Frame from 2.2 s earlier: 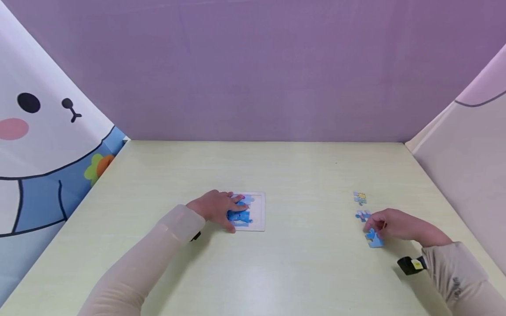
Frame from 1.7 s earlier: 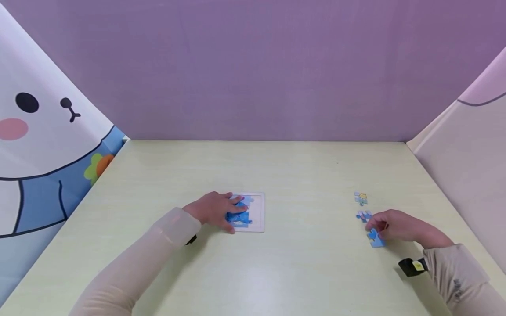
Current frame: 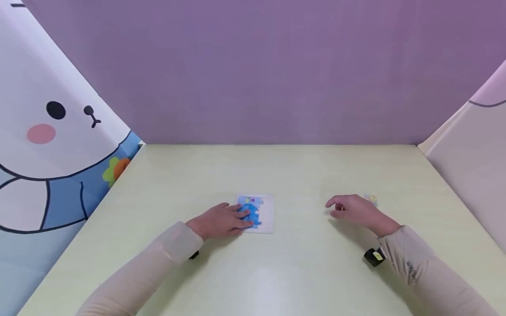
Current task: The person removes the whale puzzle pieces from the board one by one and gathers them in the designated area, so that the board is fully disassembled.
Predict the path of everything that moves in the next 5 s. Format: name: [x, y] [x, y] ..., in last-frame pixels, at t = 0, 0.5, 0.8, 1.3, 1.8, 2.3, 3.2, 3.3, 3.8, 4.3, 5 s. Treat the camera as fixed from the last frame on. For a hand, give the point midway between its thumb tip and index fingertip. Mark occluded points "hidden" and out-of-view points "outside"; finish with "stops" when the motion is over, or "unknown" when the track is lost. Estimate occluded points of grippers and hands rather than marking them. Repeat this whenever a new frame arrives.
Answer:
pale blue puzzle piece with pink spot: [255, 201] [255, 201] [255, 201] [255, 201] [255, 201] [255, 199] [254, 197] [254, 197] [253, 195] [265, 190] [288, 188]
right hand: [325, 211] [300, 204] [285, 199] [267, 198] [263, 201] [261, 201] [259, 201] [259, 200] [258, 197] [271, 193] [295, 190]

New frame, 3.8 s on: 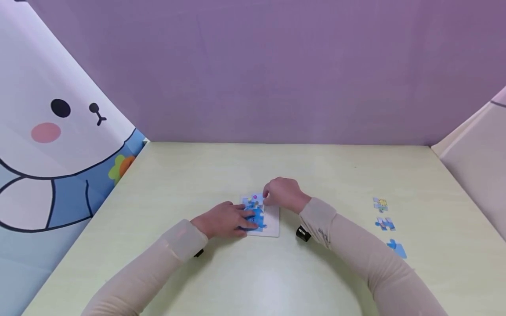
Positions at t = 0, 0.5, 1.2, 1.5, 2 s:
pale blue puzzle piece with pink spot: [258, 198] [270, 194] [294, 193] [306, 194] [325, 200]
right hand: [263, 201] [276, 197] [302, 196] [314, 198] [334, 203]

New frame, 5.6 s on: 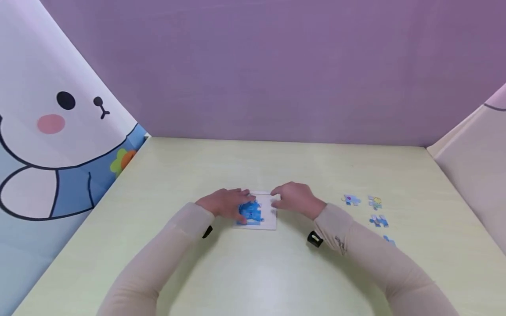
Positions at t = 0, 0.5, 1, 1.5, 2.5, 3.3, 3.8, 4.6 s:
bright blue puzzle piece with tabs: [255, 209] [255, 209] [254, 208] [254, 208] [257, 210] [271, 205] [293, 202] [333, 205]
right hand: [271, 201] [258, 213] [256, 212] [254, 210] [254, 206] [273, 199] [293, 196] [334, 198]

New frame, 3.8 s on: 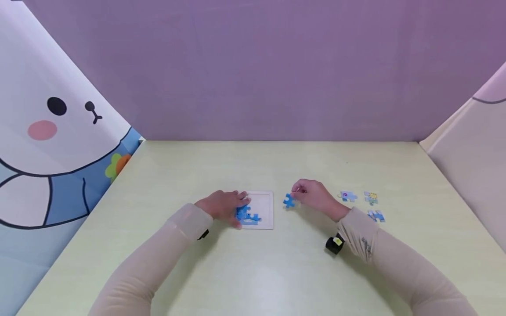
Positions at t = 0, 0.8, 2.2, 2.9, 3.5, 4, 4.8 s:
bright blue puzzle piece with tabs: [289, 201] [330, 202] [355, 208] stops
right hand: [290, 194] [331, 195] [351, 201] [350, 205] [336, 202] [300, 195] [260, 209]

